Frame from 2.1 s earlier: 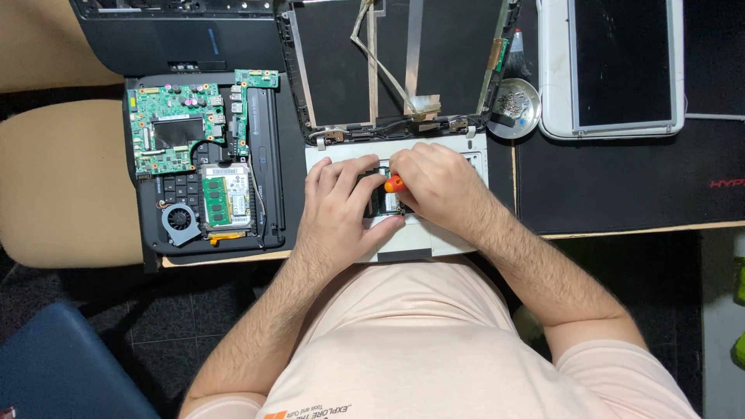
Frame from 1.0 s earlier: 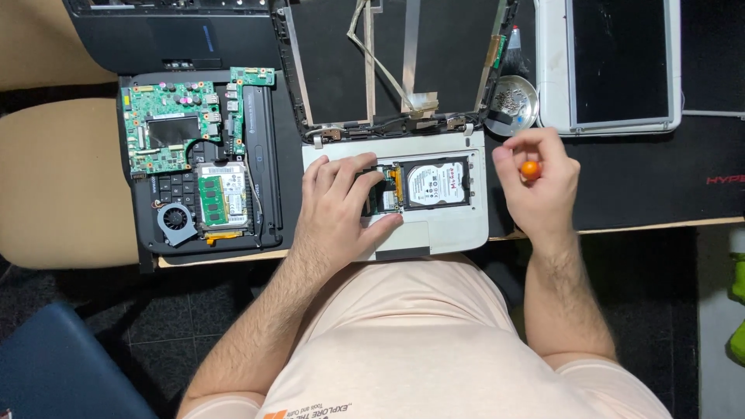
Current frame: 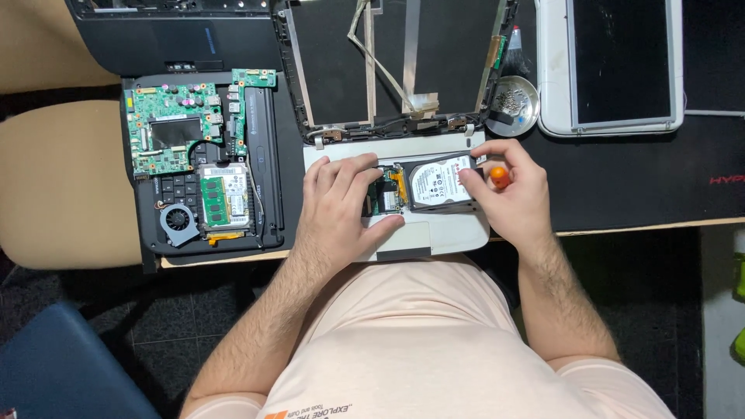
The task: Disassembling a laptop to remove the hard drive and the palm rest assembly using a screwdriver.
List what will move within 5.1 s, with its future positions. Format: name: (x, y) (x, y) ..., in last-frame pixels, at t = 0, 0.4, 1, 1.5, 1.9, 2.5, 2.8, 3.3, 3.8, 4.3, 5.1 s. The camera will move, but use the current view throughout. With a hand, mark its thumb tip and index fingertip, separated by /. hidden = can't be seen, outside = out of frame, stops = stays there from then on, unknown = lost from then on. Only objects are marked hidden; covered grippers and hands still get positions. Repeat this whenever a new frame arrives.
orange-handled screwdriver: (498, 176) (601, 185) (629, 188) (634, 182) (555, 188) (519, 188) (533, 194) (537, 190) (538, 198) (536, 199) (525, 189)
hard drive with white label: (441, 182) (531, 183) (575, 191) stops
left hand: (401, 218)/(379, 174) (400, 219)/(379, 170) (399, 219)/(379, 171) (400, 220)/(378, 172) (325, 205)/(325, 179) (314, 222)/(295, 175) (317, 222)/(298, 173) (296, 216)/(306, 154) (257, 250)/(299, 183) (261, 250)/(302, 188) (296, 228)/(318, 163)
right hand: (464, 174)/(475, 153) (556, 176)/(576, 156) (596, 186)/(622, 170) (604, 179)/(617, 175) (565, 179)/(534, 182) (532, 175)/(508, 176) (552, 178)/(526, 175) (569, 180)/(532, 183) (570, 187)/(532, 189) (558, 189)/(526, 194) (548, 177)/(517, 181)

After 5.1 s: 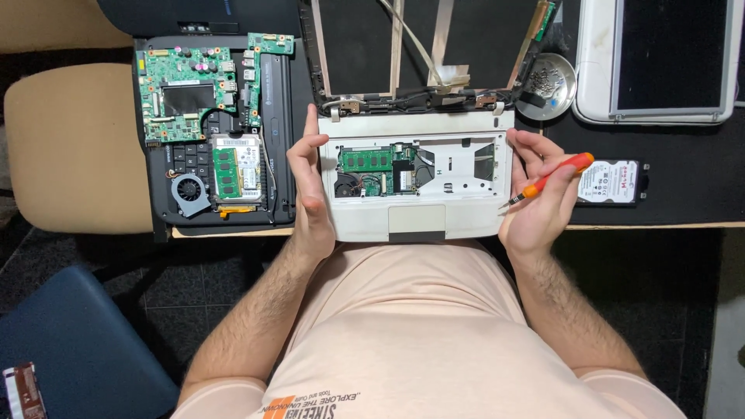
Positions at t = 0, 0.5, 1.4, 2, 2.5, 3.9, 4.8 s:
orange-handled screwdriver: (549, 180) (550, 174) (571, 206) (539, 231) (532, 234) (363, 183) (322, 259)
white palm rest assembly: (417, 178) (416, 175) (419, 161) (411, 160) stops
opened laptop with stripped lid: (417, 102) (416, 99) (417, 86) (410, 84) stops
left hand: (304, 209)/(330, 140) (297, 190)/(326, 137) (406, 228)/(360, 152) (397, 229)/(368, 143) (401, 229)/(371, 140) (331, 224)/(326, 219) (327, 226)/(319, 208)
right hand: (577, 169)/(542, 171) (579, 164)/(544, 167) (595, 204)/(563, 194) (505, 225)/(525, 223) (499, 226)/(514, 227) (348, 200)/(354, 178) (313, 259)/(324, 246)

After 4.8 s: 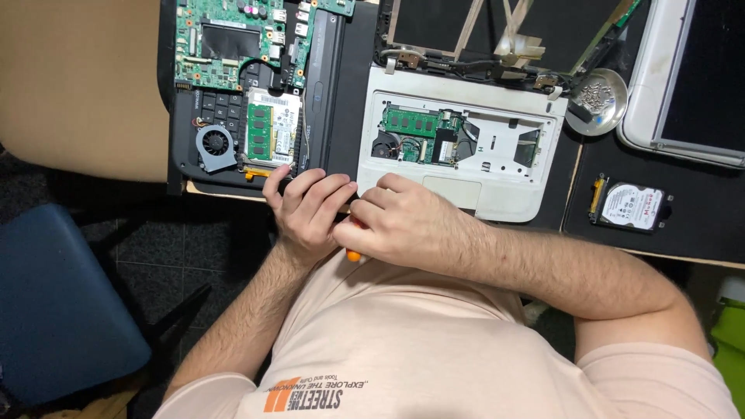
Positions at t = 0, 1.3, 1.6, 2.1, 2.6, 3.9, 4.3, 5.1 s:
orange-handled screwdriver: (353, 239) (372, 112) (363, 132) (316, 112) (596, 148) (601, 160) (616, 168) (563, 178)
left hand: (359, 205)/(352, 186) (381, 211)/(355, 164) (381, 211)/(354, 163) (386, 205)/(352, 162) (422, 217)/(406, 182) (486, 216)/(490, 182) (496, 217)/(491, 185) (490, 219)/(487, 187)
right hand: (343, 237)/(356, 225) (355, 138)/(359, 118) (354, 151)/(359, 131) (324, 140)/(328, 113) (564, 151)/(564, 146) (574, 155)/(598, 156) (614, 152)/(605, 159) (563, 171)/(559, 165)

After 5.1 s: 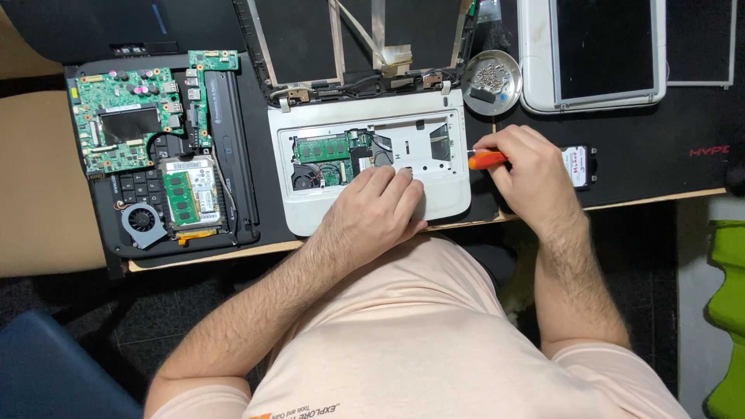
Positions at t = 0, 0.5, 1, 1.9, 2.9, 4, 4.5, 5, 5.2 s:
orange-handled screwdriver: (485, 159) (465, 202) (477, 214) (451, 207) (475, 151) hidden (469, 159) (482, 168) (526, 159)
left hand: (428, 217)/(414, 188) (433, 209)/(429, 187) (413, 218)/(422, 221) (402, 210)/(411, 212) (343, 230)/(321, 198) (383, 231)/(380, 185) (387, 228)/(386, 180) (383, 234)/(376, 187) (385, 233)/(378, 187)
right hand: (485, 153)/(477, 148) (446, 191)/(443, 197) (449, 213)/(440, 221) (438, 217)/(462, 205) (398, 230)/(389, 177) (389, 232)/(392, 181) (475, 175)/(480, 153) (482, 178)/(486, 162) (506, 155)/(508, 149)

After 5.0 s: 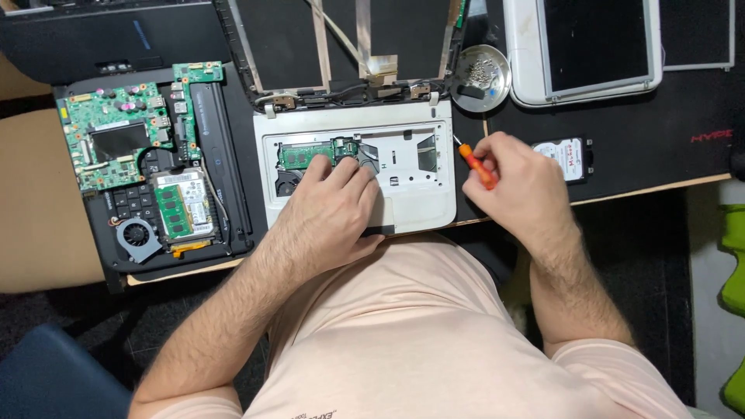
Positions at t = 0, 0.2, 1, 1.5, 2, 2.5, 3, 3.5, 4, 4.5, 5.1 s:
orange-handled screwdriver: (475, 164) (517, 154) (498, 138) (500, 142) (497, 130) (475, 119) (246, 118) (237, 120) (237, 122) (248, 132) (242, 108)
left hand: (377, 236)/(366, 189) (379, 235)/(368, 189) (379, 232)/(369, 188) (379, 232)/(369, 188) (378, 234)/(369, 186) (386, 233)/(365, 196) (387, 223)/(375, 191) (389, 220)/(380, 189) (386, 222)/(381, 187) (390, 225)/(382, 193) (393, 226)/(380, 189)
right hand: (476, 174)/(479, 158) (498, 150)/(499, 144) (481, 134)/(495, 127) (480, 142)/(500, 129) (476, 137)/(491, 122) (446, 130)/(476, 105) (247, 137)/(238, 120) (245, 145)/(237, 118) (243, 147)/(243, 113) (242, 156)/(241, 123) (233, 145)/(242, 109)

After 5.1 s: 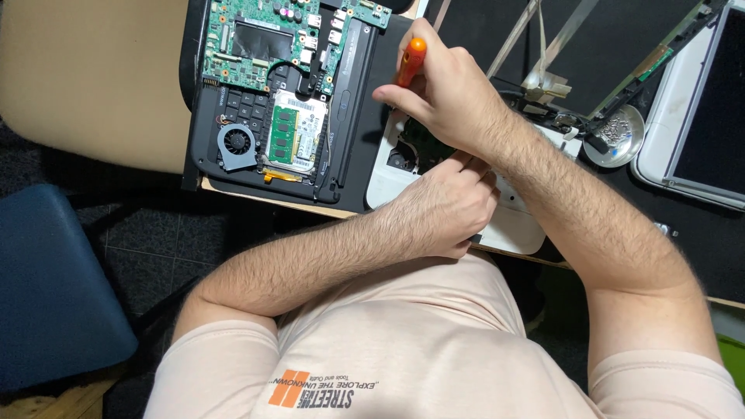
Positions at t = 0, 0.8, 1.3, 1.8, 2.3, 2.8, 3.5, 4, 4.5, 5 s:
orange-handled screwdriver: (409, 66) (369, 71) (374, 67) (598, 92) (668, 172) (665, 166) (657, 158) (610, 175) (666, 203) (666, 203)
white palm rest assembly: (474, 175) (479, 175) (475, 173) (474, 172) (469, 171) (466, 171) (467, 170) (468, 181) (471, 189) (515, 205)
left hand: (472, 236)/(478, 197) (477, 234)/(483, 190) (475, 239)/(488, 189) (479, 242)/(481, 199) (470, 242)/(477, 193) (468, 241)/(475, 193) (471, 243)/(470, 198) (469, 255)/(470, 203) (480, 263)/(476, 207) (429, 201)/(384, 128)
right hand: (374, 97)/(406, 67) (354, 110)/(376, 73) (358, 101)/(382, 80) (533, 109)/(543, 103) (609, 149)/(636, 159) (601, 151)/(629, 151) (589, 146)/(623, 159) (565, 192)/(591, 175) (474, 258)/(491, 215) (513, 279)/(536, 243)

